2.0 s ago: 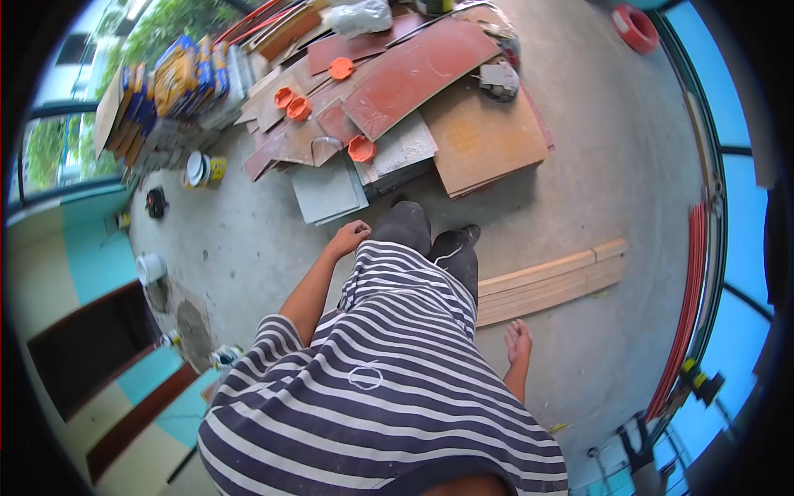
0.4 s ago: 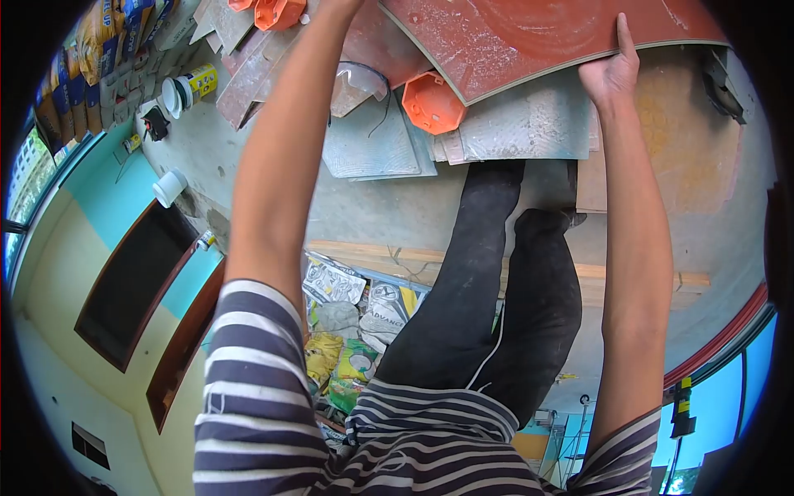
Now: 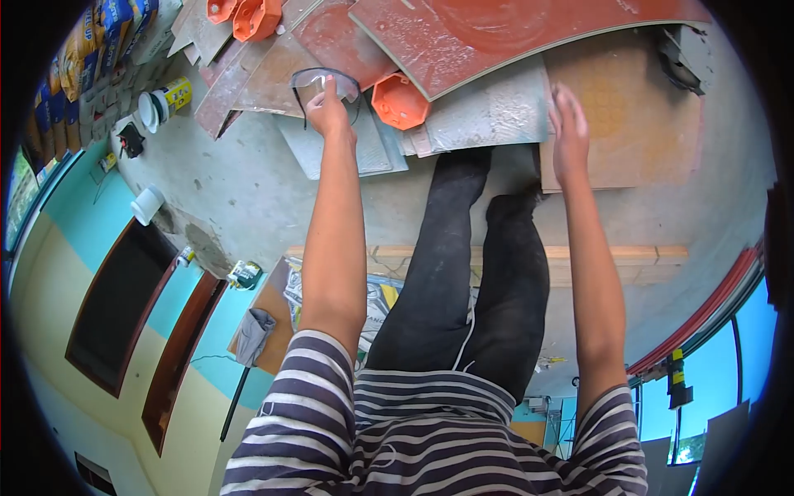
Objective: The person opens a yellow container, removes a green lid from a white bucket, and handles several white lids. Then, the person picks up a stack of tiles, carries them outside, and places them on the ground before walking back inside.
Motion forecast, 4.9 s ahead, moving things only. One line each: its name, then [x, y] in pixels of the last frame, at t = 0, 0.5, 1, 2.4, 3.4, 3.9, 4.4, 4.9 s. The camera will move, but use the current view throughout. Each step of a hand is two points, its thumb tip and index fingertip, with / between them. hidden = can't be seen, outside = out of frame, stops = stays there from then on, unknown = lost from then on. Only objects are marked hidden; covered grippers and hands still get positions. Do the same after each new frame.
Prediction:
dark-framed safety glasses: [325, 87] [390, 143] [534, 283] [324, 139] stops
left hand: [327, 80]/[326, 94] [415, 173]/[408, 185] [520, 325]/[513, 315] [321, 170]/[315, 161] [222, 211]/[229, 205] [223, 204]/[229, 201] [227, 208]/[231, 204] [244, 220]/[251, 215]
right hand: [567, 100]/[560, 90] [573, 255]/[569, 243] [572, 272]/[561, 249] [407, 254]/[420, 245] [185, 137]/[182, 121] [198, 125]/[202, 107] [187, 162]/[188, 149] [290, 246]/[301, 242]

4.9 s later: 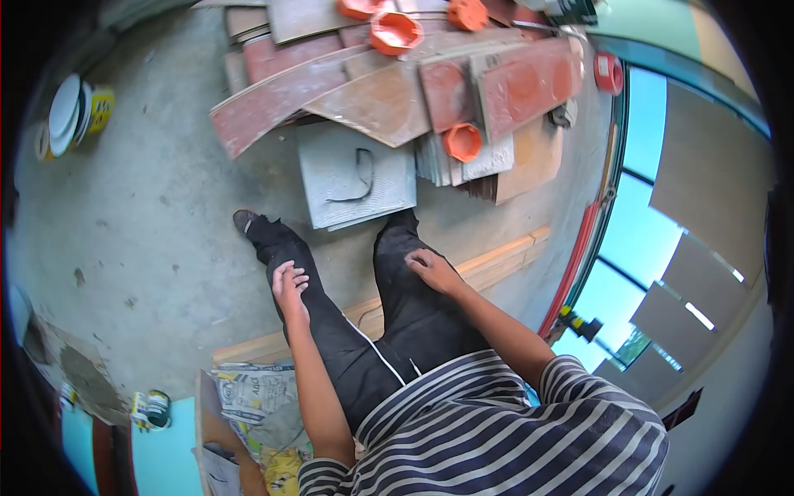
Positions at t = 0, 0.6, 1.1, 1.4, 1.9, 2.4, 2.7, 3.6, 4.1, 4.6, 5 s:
stack of long reddish-brown tiles: [531, 84] [531, 84] [531, 84] [531, 84] [531, 84] [529, 86] [527, 85] [528, 92] [531, 94] [542, 95] [549, 102]
left hand: [289, 268]/[291, 262] [456, 257]/[449, 252] [420, 264]/[412, 262] [404, 249]/[396, 247] [524, 125]/[507, 111] [542, 64]/[512, 41] [541, 62]/[510, 39] [554, 73]/[534, 63] [565, 83]/[550, 71] [576, 89]/[563, 74] [579, 92]/[568, 79]
right hand: [412, 262]/[411, 259] [529, 260]/[521, 260] [500, 331]/[493, 333] [509, 295]/[501, 296] [557, 148]/[534, 145] [557, 101]/[538, 93] [554, 97]/[537, 91] [554, 101]/[539, 92] [563, 102]/[549, 89] [569, 105]/[556, 90] [570, 110]/[558, 97]

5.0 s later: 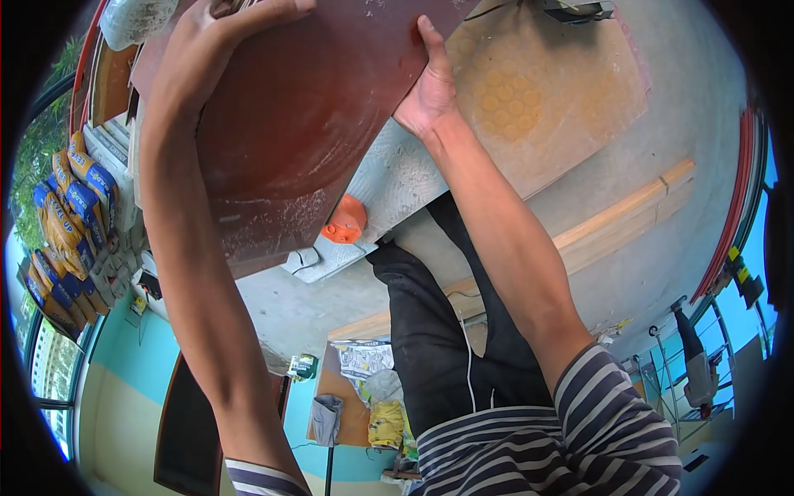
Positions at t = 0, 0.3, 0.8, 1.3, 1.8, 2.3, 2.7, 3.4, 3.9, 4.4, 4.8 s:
stack of long reddish-brown tiles: [329, 87] [349, 79] [393, 189] [379, 450] [455, 446] [684, 415] hidden hidden hidden hidden hidden
left hand: [297, 5]/[270, 8] [295, 81]/[231, 65] [302, 480]/[230, 438] outside outside unknown
right hand: [435, 18]/[379, 13] [423, 52]/[360, 51] [439, 338]/[367, 284] outside/[380, 471] outside/[459, 473] [683, 451]/[670, 431] unknown

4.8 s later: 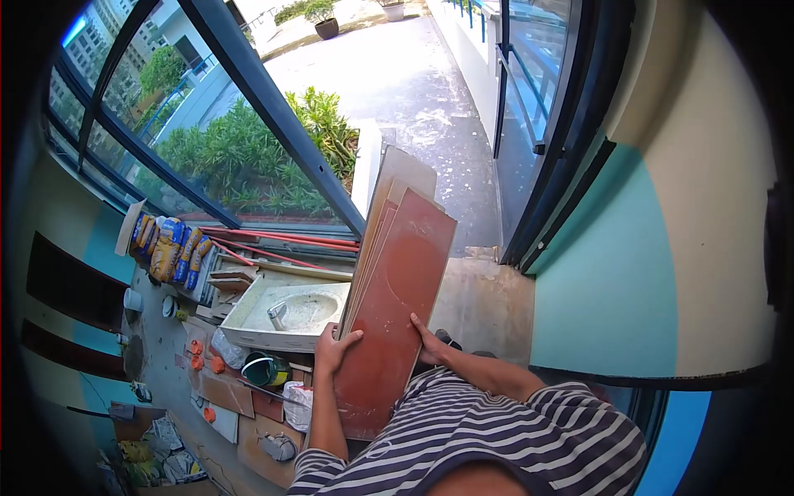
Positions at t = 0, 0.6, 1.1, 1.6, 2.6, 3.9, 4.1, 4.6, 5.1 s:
stack of long reddish-brown tiles: [395, 304] [408, 157] [411, 105] [405, 66] [384, 31] [414, 21] [423, 31] [432, 46] [440, 45]
left hand: [360, 334]/[344, 330] [393, 148]/[380, 157] [405, 95]/[394, 102] [406, 52]/[395, 61] [380, 23]/[376, 27] [417, 14]/[417, 15] [425, 23]/[426, 25] [435, 38]/[437, 40] [432, 36]/[431, 38]
right hand: [415, 315]/[395, 324] [428, 150]/[415, 167] [425, 99]/[417, 111] [417, 57]/[411, 67] [390, 28]/[387, 35] [415, 21]/[413, 23] [420, 30]/[420, 33] [430, 43]/[431, 46] [434, 45]/[432, 49]

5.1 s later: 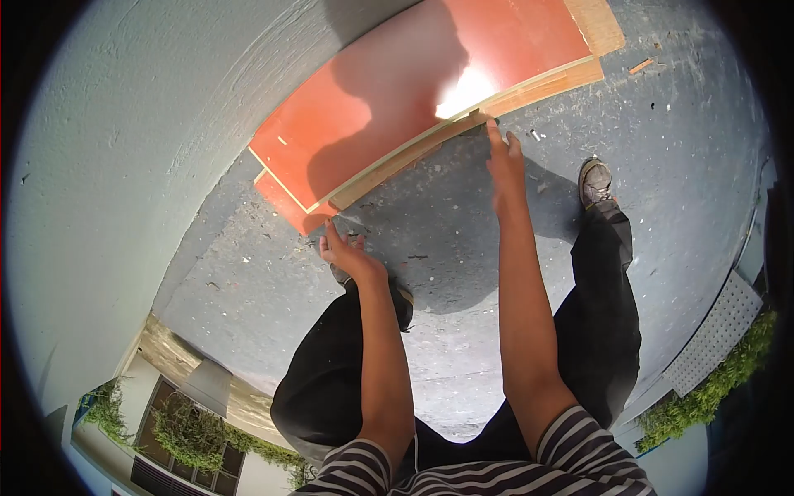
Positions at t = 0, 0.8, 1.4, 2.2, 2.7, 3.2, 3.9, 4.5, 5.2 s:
stack of long reddish-brown tiles: [416, 93] [398, 83] [426, 69] [438, 66] [381, 98] [345, 127] [279, 212] [392, 91] [387, 101]
left hand: [325, 219]/[323, 229] [302, 200]/[347, 187] [302, 196]/[338, 179] [317, 166]/[338, 167] [315, 171]/[333, 166] [293, 196]/[312, 190] [211, 256]/[212, 244] [237, 201]/[248, 197] [231, 200]/[253, 197]
right hand: [491, 124]/[505, 135] [557, 74]/[542, 65] [552, 58]/[561, 56] [561, 52]/[542, 45] [553, 51]/[535, 45] [507, 67]/[496, 64] unknown

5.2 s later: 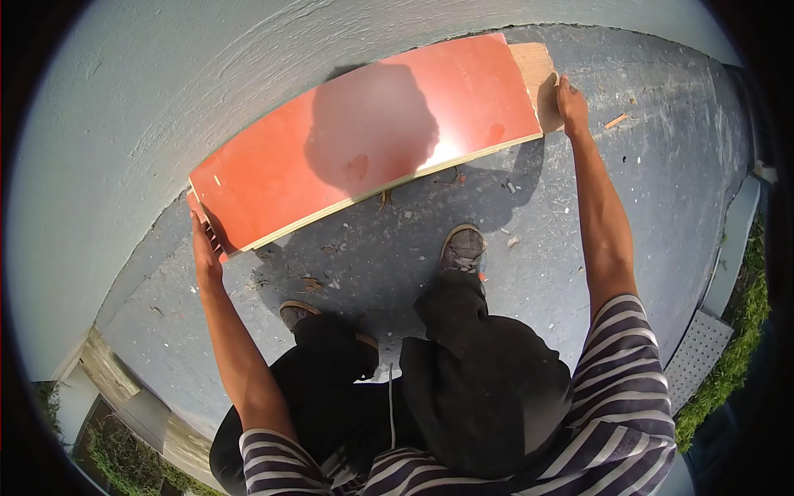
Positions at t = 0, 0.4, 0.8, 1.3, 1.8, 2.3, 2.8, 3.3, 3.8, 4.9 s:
stack of long reddish-brown tiles: [370, 134] [357, 152] [327, 168] [289, 195] [302, 183] [299, 185] [295, 189] [294, 183] [303, 170] [296, 168]
left hand: [192, 212]/[215, 216] [189, 213]/[207, 220] [183, 234]/[196, 236] [173, 269]/[187, 272] [183, 257]/[188, 272] [178, 283]/[192, 279] [182, 290]/[195, 285] [180, 286]/[194, 288] [184, 275]/[195, 276] [187, 272]/[215, 275]
right hand: [564, 75]/[560, 92] [555, 87]/[549, 108] [529, 91]/[515, 112] [417, 103]/[435, 115] [411, 110]/[425, 122] [400, 147]/[414, 128] [382, 148]/[380, 144] [384, 145]/[383, 147] [403, 123]/[402, 128] [405, 123]/[438, 132]

